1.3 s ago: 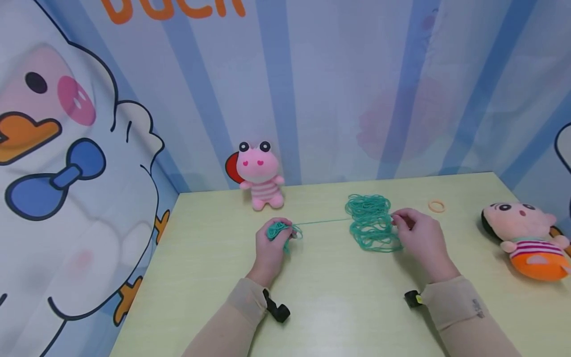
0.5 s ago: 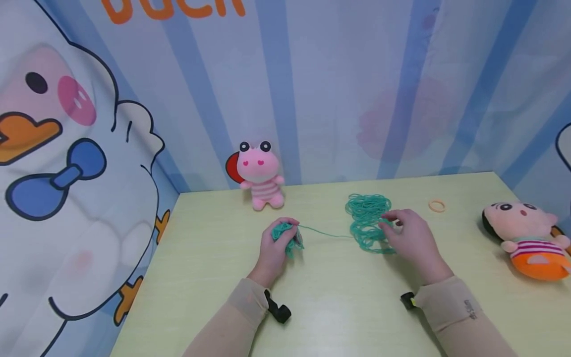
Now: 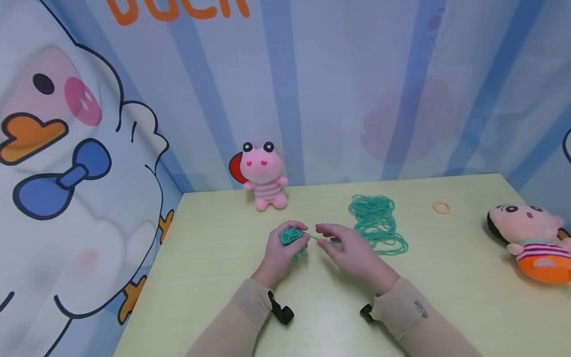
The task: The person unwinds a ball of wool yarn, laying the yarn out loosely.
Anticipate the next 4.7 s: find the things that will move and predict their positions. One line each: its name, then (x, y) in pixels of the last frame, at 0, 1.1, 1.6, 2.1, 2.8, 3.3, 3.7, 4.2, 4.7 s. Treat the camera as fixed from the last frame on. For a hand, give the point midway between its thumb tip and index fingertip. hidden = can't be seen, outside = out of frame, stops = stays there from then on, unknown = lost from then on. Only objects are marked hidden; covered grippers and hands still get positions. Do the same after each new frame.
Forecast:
green yarn ball: (292, 236) (286, 234) (280, 233) (286, 235) (288, 235) (284, 234) (279, 233) (281, 233) (285, 235)
left hand: (305, 227) (298, 222) (292, 220) (299, 223) (302, 224) (298, 223) (291, 220) (293, 217) (296, 219)
right hand: (314, 229) (369, 211) (390, 221) (378, 220) (318, 232) (363, 211) (390, 213) (388, 221) (321, 226)

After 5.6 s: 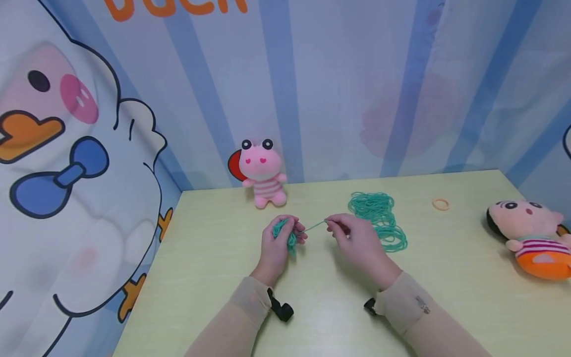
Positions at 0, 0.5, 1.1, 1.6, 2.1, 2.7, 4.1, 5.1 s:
right hand: (323, 219) (371, 208) (396, 219) (387, 218) (314, 224) (328, 219) (396, 224) (317, 231)

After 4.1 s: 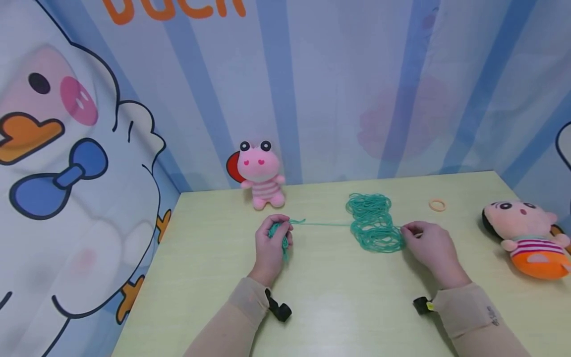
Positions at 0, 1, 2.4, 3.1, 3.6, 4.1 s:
right hand: (393, 225) (315, 232) (391, 211) (393, 214) (312, 229) (321, 225)

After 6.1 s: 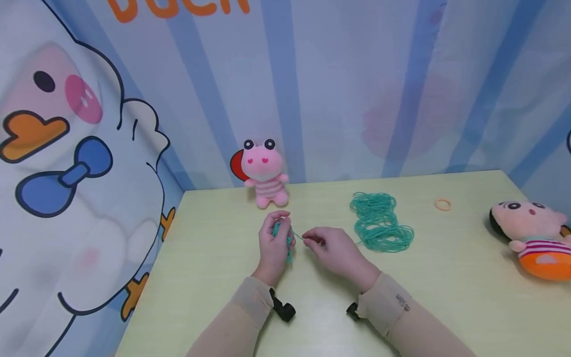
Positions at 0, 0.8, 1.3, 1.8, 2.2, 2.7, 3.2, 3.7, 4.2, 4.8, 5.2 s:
right hand: (301, 233) (364, 210) (376, 200) (360, 201) (375, 193) (387, 204) (373, 203) (304, 232) (334, 209) (378, 196) (386, 208)

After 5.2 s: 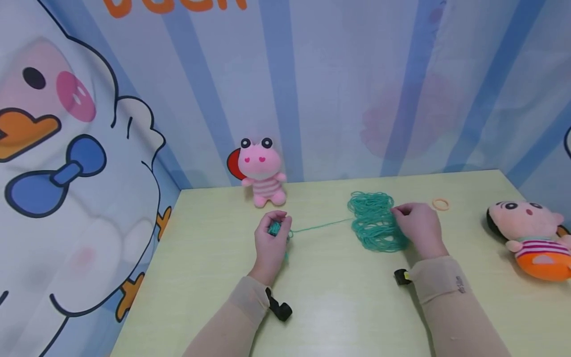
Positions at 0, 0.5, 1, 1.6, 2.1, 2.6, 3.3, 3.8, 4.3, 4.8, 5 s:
right hand: (384, 208) (340, 205) (305, 232) (342, 208) (368, 196) (385, 208) (315, 231) (315, 240) (316, 249) (330, 232) (351, 217)

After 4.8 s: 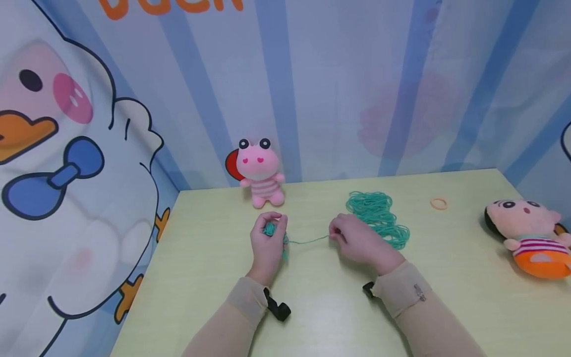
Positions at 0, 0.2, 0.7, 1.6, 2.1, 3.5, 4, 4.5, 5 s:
green yarn ball: (270, 229) (271, 229) (275, 228) (277, 229) (281, 229) (278, 230) (279, 230) (283, 230) (284, 231)
left hand: (284, 213) (284, 213) (287, 214) (292, 216) (294, 218) (291, 219) (293, 217) (297, 218) (298, 220)
right hand: (329, 232) (349, 216) (385, 206) (365, 202) (306, 230) (383, 197) (384, 204) (319, 215) (319, 224)

